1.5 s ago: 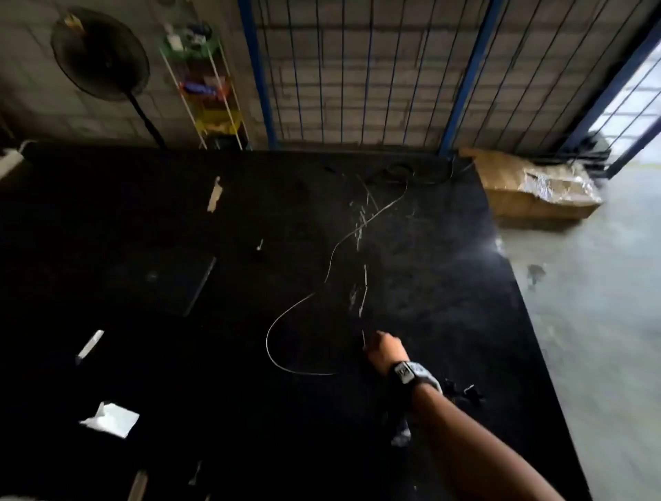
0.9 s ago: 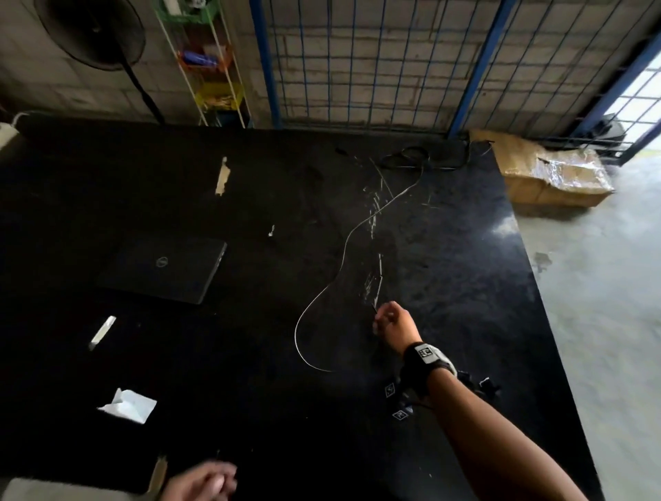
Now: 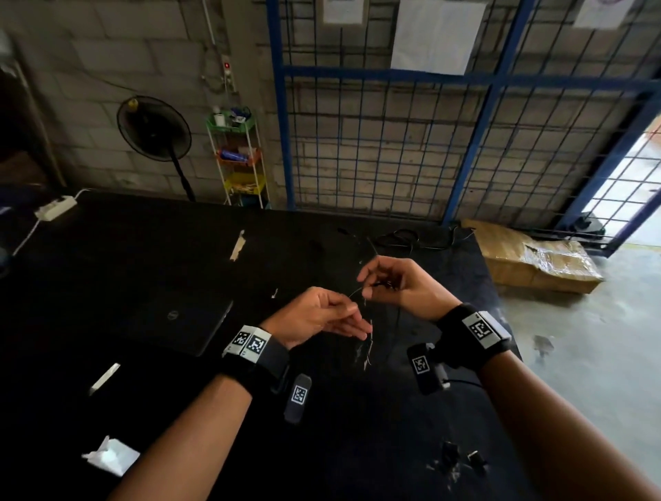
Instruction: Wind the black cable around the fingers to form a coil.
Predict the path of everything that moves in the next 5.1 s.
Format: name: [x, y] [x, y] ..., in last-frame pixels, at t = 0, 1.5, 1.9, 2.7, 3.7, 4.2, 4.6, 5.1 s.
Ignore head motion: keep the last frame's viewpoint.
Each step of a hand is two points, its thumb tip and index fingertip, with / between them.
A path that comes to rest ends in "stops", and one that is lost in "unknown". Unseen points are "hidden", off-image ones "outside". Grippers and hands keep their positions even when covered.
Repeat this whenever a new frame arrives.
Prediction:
black cable: [364, 291] [329, 260] [303, 261] [324, 267] [321, 279] [300, 254] [308, 261] [322, 280]
left hand: [355, 304]/[361, 319] [323, 252]/[335, 259] [309, 241]/[315, 245] [324, 255]/[335, 265] [319, 271]/[333, 279] [301, 233]/[312, 237] [311, 255]/[317, 260] [324, 267]/[335, 278]
right hand: [364, 294]/[361, 281] [368, 259]/[363, 261] [334, 299]/[334, 306] [359, 267]/[356, 269] [343, 237]/[340, 235] [311, 305]/[307, 308] [326, 256]/[325, 260] [340, 244]/[335, 242]

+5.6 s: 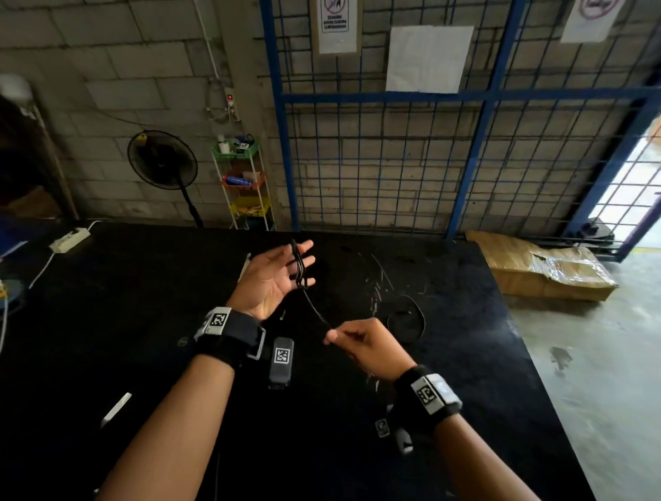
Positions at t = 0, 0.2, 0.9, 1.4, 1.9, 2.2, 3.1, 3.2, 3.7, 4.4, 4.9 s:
black cable: [299, 269] [307, 285] [312, 300] [271, 275] [314, 304] [318, 297] [315, 303] [317, 304] [309, 299] [304, 276] [295, 289]
left hand: [299, 249]/[308, 249] [308, 270]/[317, 275] [313, 288]/[331, 298] [269, 259]/[280, 258] [314, 295]/[327, 298] [316, 290]/[333, 294] [315, 296]/[329, 300] [317, 297]/[329, 300] [308, 293]/[318, 296] [302, 262]/[316, 263] [297, 280]/[308, 282]
right hand: [330, 332]/[328, 344] [339, 301]/[346, 309] [344, 268]/[340, 276] [315, 320]/[326, 327] [321, 271]/[322, 265] [344, 266]/[336, 266] [325, 277]/[322, 276] [330, 274]/[324, 272] [339, 275]/[333, 273] [322, 313]/[314, 313] [318, 290]/[319, 297]

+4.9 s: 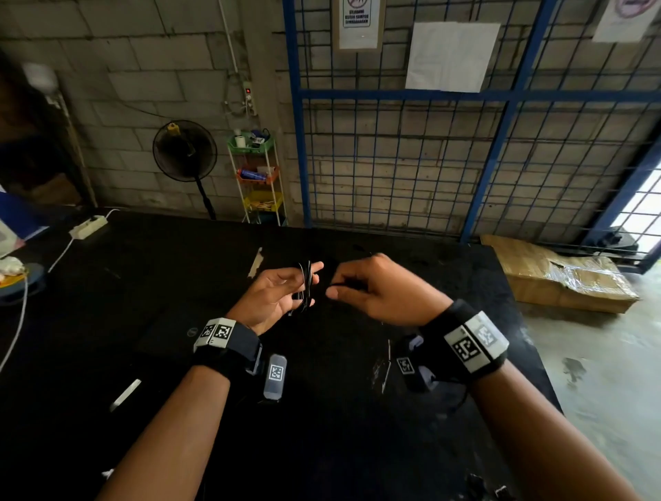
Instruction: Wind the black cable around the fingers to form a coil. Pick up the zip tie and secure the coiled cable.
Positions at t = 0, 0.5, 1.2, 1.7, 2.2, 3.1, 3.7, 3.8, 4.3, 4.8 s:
black cable: [306, 287] [322, 305] [287, 282] [314, 306] [322, 315] [357, 341] [402, 346] [408, 354] [461, 392] [500, 424]
left hand: [308, 278]/[319, 280] [320, 299]/[334, 302] [287, 267]/[298, 266] [313, 297]/[324, 301] [319, 300]/[335, 305] [338, 315]/[346, 330] [387, 321]/[399, 318] [394, 327]/[407, 323] [445, 363]/[445, 377] [488, 402]/[493, 387]
right hand: [329, 290]/[330, 296] [335, 264]/[334, 262] [308, 341]/[301, 339] [322, 283]/[317, 282] [327, 286]/[325, 284] [361, 312]/[356, 308] [404, 317]/[405, 311] [414, 329]/[414, 321] [470, 368]/[469, 361] [516, 405]/[518, 396]

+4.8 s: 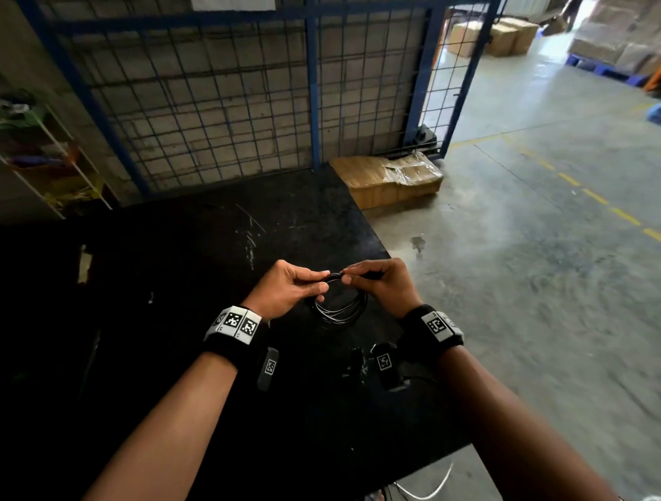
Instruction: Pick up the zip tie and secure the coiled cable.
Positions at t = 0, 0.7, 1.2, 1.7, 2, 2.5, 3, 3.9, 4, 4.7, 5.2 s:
black cable: [339, 301] [337, 321] [337, 322] [361, 330] [363, 328] [370, 336] [371, 333] [370, 341] [370, 342] [372, 341] [362, 342]
black strap tie with pale tab: hidden [377, 349] [377, 348] [372, 292] [376, 305] [374, 316] [373, 312] [375, 312] [375, 315] [374, 311] [367, 313]
left hand: [325, 289]/[327, 276] [327, 309]/[328, 300] [325, 309]/[327, 300] [351, 313]/[359, 303] [354, 311]/[362, 299] [363, 313]/[364, 310] [363, 308]/[367, 304] [361, 314]/[366, 310] [362, 314]/[366, 311] [362, 319]/[366, 318] [358, 320]/[357, 322]
right hand: [346, 281]/[346, 274] [384, 354]/[386, 343] [382, 352]/[382, 346] [371, 300]/[372, 294] [380, 309]/[371, 296] [393, 301]/[376, 303] [383, 333]/[374, 297] [372, 326]/[376, 307] [370, 330]/[375, 307] [371, 324]/[371, 313] [361, 317]/[367, 316]

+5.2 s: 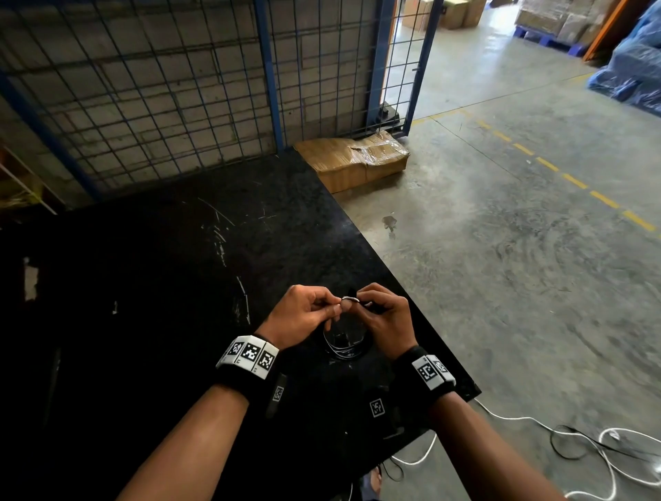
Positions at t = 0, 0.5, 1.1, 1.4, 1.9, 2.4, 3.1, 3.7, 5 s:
black cable: [347, 330] [337, 339] [305, 280] [306, 286] [295, 295] [291, 305] [297, 312] [301, 321] [299, 313]
black strap tie with pale tab: [350, 301] [342, 316] [281, 264] [280, 295] [284, 322] [295, 336] [293, 341] [292, 345] [303, 338]
left hand: [341, 308]/[341, 310] [333, 319]/[332, 322] [278, 278]/[278, 277] [269, 297]/[276, 276] [266, 280]/[281, 285] [268, 279]/[284, 294] [279, 286]/[289, 286] [287, 303]/[292, 295] [283, 304]/[281, 297]
right hand: [344, 305]/[350, 303] [336, 305]/[342, 310] [326, 279]/[318, 281] [318, 264]/[309, 270] [305, 274]/[300, 271] [295, 290]/[294, 273] [300, 299]/[297, 279] [307, 303]/[304, 297] [355, 340]/[348, 330]

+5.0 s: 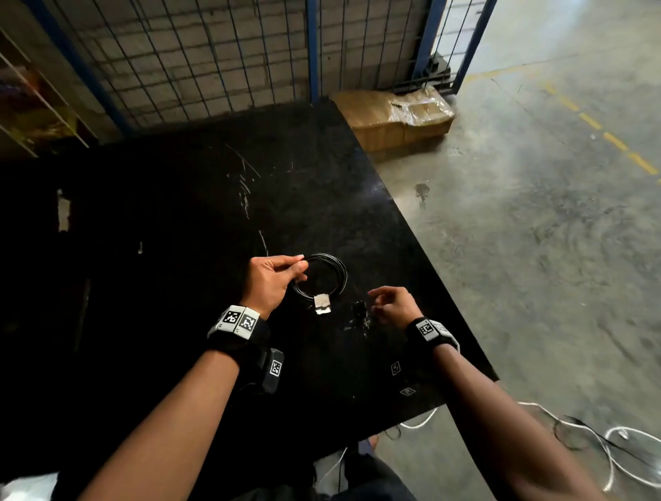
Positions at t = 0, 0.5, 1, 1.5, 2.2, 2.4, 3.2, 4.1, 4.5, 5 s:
black cable: [320, 277] [320, 287] [342, 289] [341, 283] [314, 304] [311, 306] [343, 285] [351, 291] stops
black strap tie with pale tab: [322, 303] [321, 312] [337, 315] [335, 310] [312, 330] [307, 331] [332, 312] [345, 317] stops
black strap tie: [359, 310] [363, 310] [365, 264] [356, 318] [350, 308] [344, 300] [345, 251] [351, 266] stops
left hand: [305, 265]/[304, 258] [306, 276]/[304, 268] [330, 273]/[330, 264] [329, 270]/[330, 259] [301, 294]/[300, 284] [299, 294]/[297, 285] [332, 270]/[334, 259] [338, 271]/[342, 262] stops
right hand: [374, 310]/[369, 299] [365, 316]/[360, 317] [364, 273]/[367, 265] [381, 267]/[372, 259] [353, 315]/[355, 308] [350, 304]/[349, 304] [349, 258]/[344, 249] [354, 285]/[351, 258] [351, 279]/[353, 260] [349, 278]/[354, 259]

